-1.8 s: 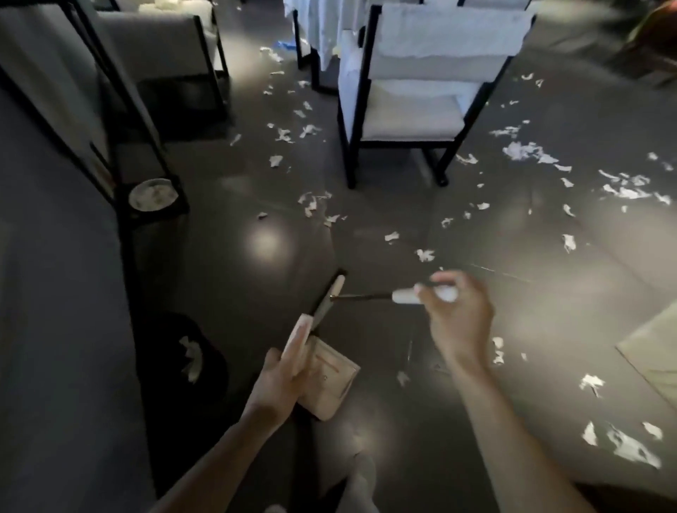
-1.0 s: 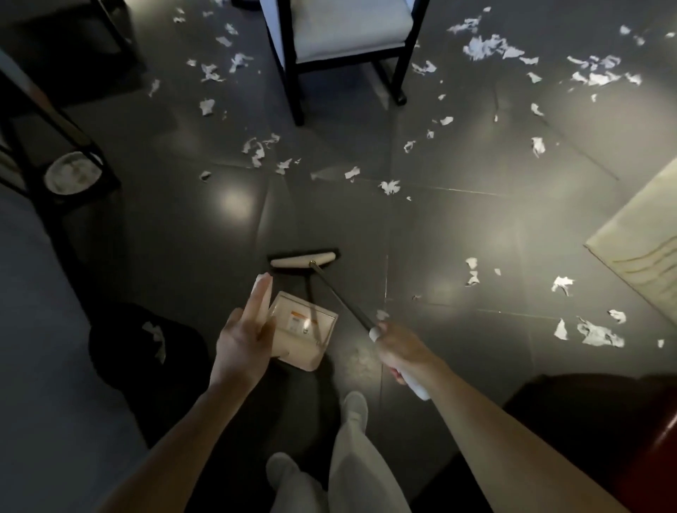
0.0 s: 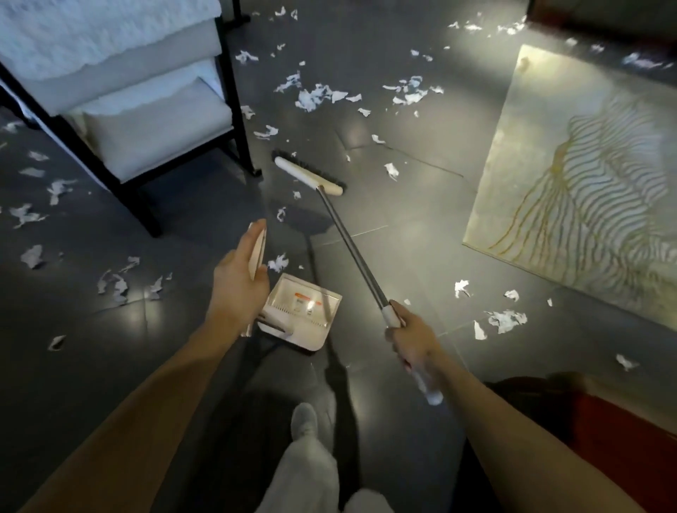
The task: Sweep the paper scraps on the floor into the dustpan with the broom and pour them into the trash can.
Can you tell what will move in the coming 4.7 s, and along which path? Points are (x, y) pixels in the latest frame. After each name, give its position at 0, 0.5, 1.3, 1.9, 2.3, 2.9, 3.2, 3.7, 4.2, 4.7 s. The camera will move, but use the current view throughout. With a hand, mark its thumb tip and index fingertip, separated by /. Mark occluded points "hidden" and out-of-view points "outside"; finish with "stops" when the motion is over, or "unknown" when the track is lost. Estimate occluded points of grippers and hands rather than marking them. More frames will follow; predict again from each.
broom with metal shaft and white grip: (354, 252) (409, 120) outside outside outside outside outside outside outside outside
beige long-handled dustpan: (301, 312) (362, 151) outside outside outside outside outside outside outside outside
left hand: (260, 265)/(257, 217) (336, 107)/(347, 71) outside outside outside outside outside outside outside outside
right hand: (392, 330)/(384, 301) (418, 169)/(416, 159) outside/(420, 1) outside outside outside outside outside outside outside

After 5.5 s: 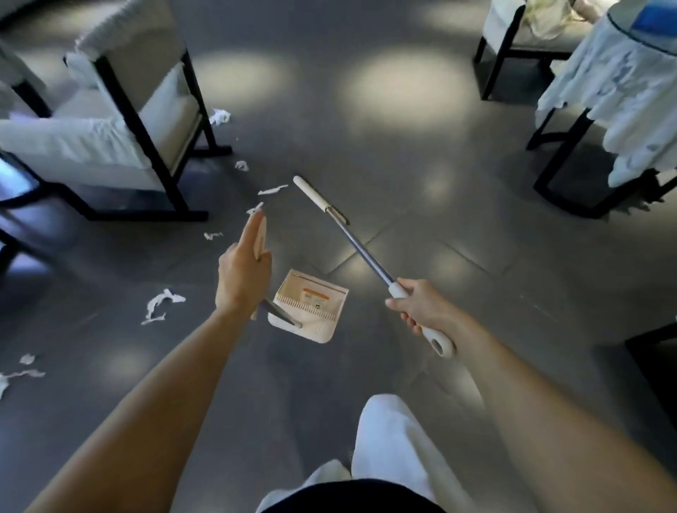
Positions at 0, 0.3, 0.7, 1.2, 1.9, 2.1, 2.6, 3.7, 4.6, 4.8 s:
broom with metal shaft and white grip: (363, 251) (366, 123) (338, 45) outside outside outside outside outside outside outside
beige long-handled dustpan: (309, 306) (330, 164) (320, 72) (298, 20) outside outside outside outside outside outside
left hand: (261, 255)/(254, 209) (293, 128)/(286, 96) (288, 43)/(280, 24) outside outside outside outside outside outside outside
right hand: (386, 300)/(387, 289) (386, 152)/(387, 151) (354, 62)/(356, 65) (327, 4)/(326, 7) outside outside outside outside outside outside

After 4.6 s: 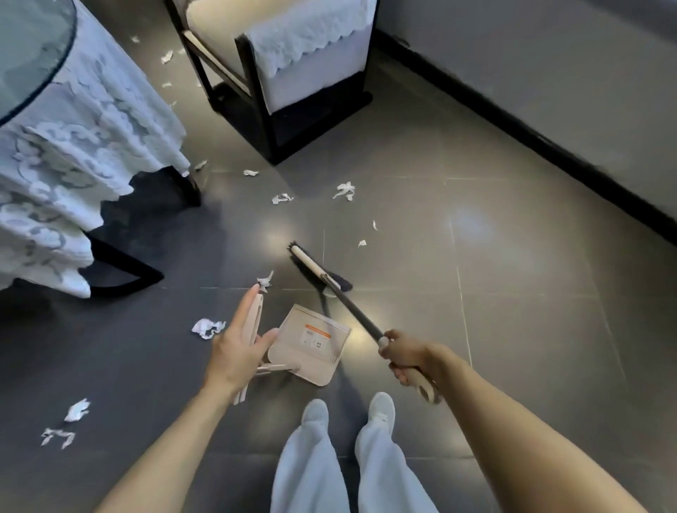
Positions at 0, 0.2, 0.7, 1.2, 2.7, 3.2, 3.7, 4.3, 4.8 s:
broom with metal shaft and white grip: (355, 311) (357, 320) (371, 326) (417, 205) (427, 203) (376, 177) (289, 76) (284, 86) (309, 85)
beige long-handled dustpan: (310, 345) (311, 346) (310, 341) (367, 260) (399, 222) (356, 213) (304, 120) (290, 100) (299, 117)
twisted white paper scrap: (281, 198) (281, 198) (281, 198) (281, 198) (281, 198) (281, 198) (281, 198) (281, 198) (291, 110)
small white paper scrap: (251, 172) (251, 172) (251, 172) (251, 172) (251, 172) (251, 172) (251, 172) (251, 172) (280, 100)
left hand: (274, 331)/(258, 283) (267, 328)/(252, 287) (281, 308)/(270, 269) (338, 240)/(328, 204) (361, 193)/(351, 167) (315, 188)/(301, 161) (273, 117)/(251, 92) (261, 112)/(241, 84) (263, 112)/(240, 89)
right hand: (386, 347)/(380, 347) (391, 357)/(383, 354) (432, 380)/(414, 346) (454, 243)/(441, 235) (488, 222)/(455, 217) (434, 194)/(404, 192) (332, 82)/(315, 88) (319, 82)/(313, 94) (354, 65)/(331, 79)

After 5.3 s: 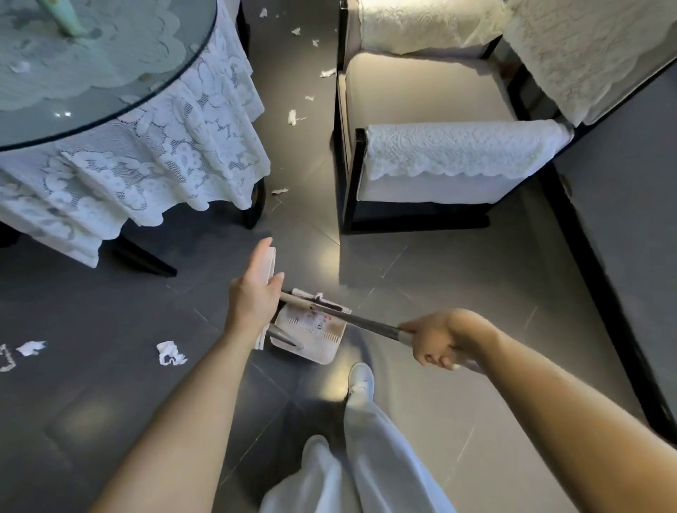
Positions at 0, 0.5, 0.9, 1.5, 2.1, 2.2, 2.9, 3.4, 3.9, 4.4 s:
broom with metal shaft and white grip: (362, 323) (357, 396) (303, 462) (200, 487) outside outside outside outside outside outside
beige long-handled dustpan: (311, 328) (287, 430) outside outside outside outside outside outside outside outside
pointed white paper scrap: (223, 442) (223, 442) (223, 442) (169, 447) hidden hidden hidden hidden hidden hidden
crumpled white paper wad: (170, 353) (170, 353) (170, 353) (170, 353) (170, 353) (170, 353) outside hidden hidden hidden
left hand: (277, 275)/(268, 240) (255, 383)/(245, 341) outside/(159, 490) outside outside outside outside outside outside outside
right hand: (432, 357)/(405, 343) (444, 469)/(407, 415) outside/(344, 484) outside/(237, 497) outside outside outside outside outside outside

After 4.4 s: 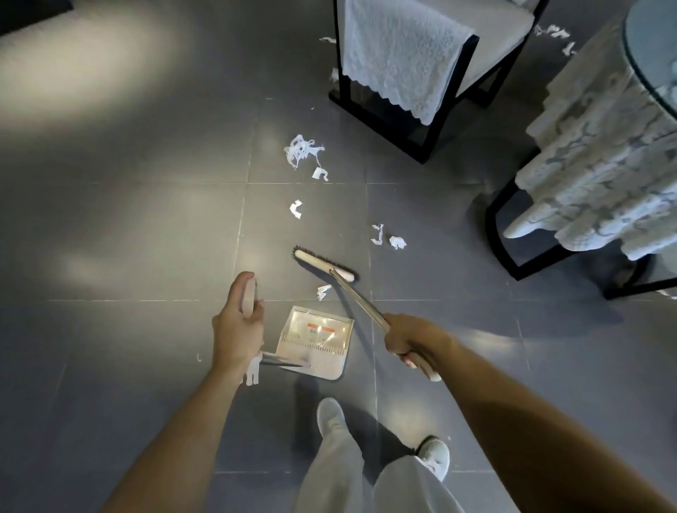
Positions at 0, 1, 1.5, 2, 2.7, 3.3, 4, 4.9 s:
broom with metal shaft and white grip: (361, 300) (444, 185) (405, 153) (290, 122) (277, 56) (290, 44) (279, 29) outside
beige long-handled dustpan: (315, 342) (381, 203) (371, 180) (247, 148) (233, 81) (255, 42) (234, 43) outside
small crumpled white paper scrap: (397, 242) (397, 242) (374, 141) hidden hidden hidden hidden hidden
large tangled white paper scrap: (303, 150) (303, 150) (303, 150) (303, 150) (303, 150) (265, 34) (232, 35) outside
left hand: (255, 298)/(254, 274) (345, 156)/(352, 137) (326, 138)/(330, 118) (207, 118)/(206, 100) (207, 47)/(210, 31) (224, 11)/outside (219, 7)/outside outside
right hand: (384, 340)/(380, 330) (466, 220)/(457, 220) (443, 182)/(431, 185) (313, 151)/(311, 150) (298, 80)/(291, 79) (309, 57)/(306, 64) (288, 43)/(292, 50) outside

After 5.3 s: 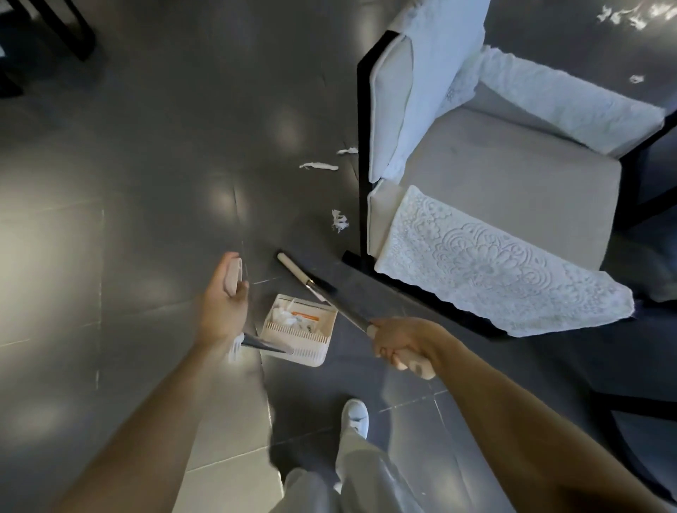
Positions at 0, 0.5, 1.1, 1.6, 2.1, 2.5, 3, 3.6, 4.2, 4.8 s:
broom with metal shaft and white grip: (342, 309) (301, 210) (310, 147) (275, 99) (286, 27) (282, 42) (264, 23) outside outside outside
beige long-handled dustpan: (299, 330) (270, 239) (245, 151) (250, 115) (228, 58) (220, 35) (243, 22) outside outside outside
large tangled white paper scrap: (285, 316) (287, 262) (282, 227) (283, 204) (274, 167) (272, 165) (291, 142) (344, 116) (366, 96) (388, 76)
short white paper strip: (347, 151) (347, 151) (347, 151) (347, 151) (347, 151) (280, 24) hidden hidden hidden hidden
small ragged white paper scrap: hidden hidden (399, 137) (399, 137) (399, 137) (399, 137) (399, 137) (399, 137) (401, 56) outside
left hand: (242, 281)/(239, 259) (223, 194)/(222, 172) (240, 118)/(247, 94) (223, 77)/(228, 53) (212, 22)/(220, 6) (212, 10)/outside outside outside outside outside
right hand: (378, 351)/(367, 342) (329, 253)/(323, 242) (311, 179)/(319, 178) (290, 121)/(294, 127) (287, 56)/(290, 61) (280, 59)/(282, 69) (265, 39)/(271, 48) (369, 3)/(376, 12) outside outside

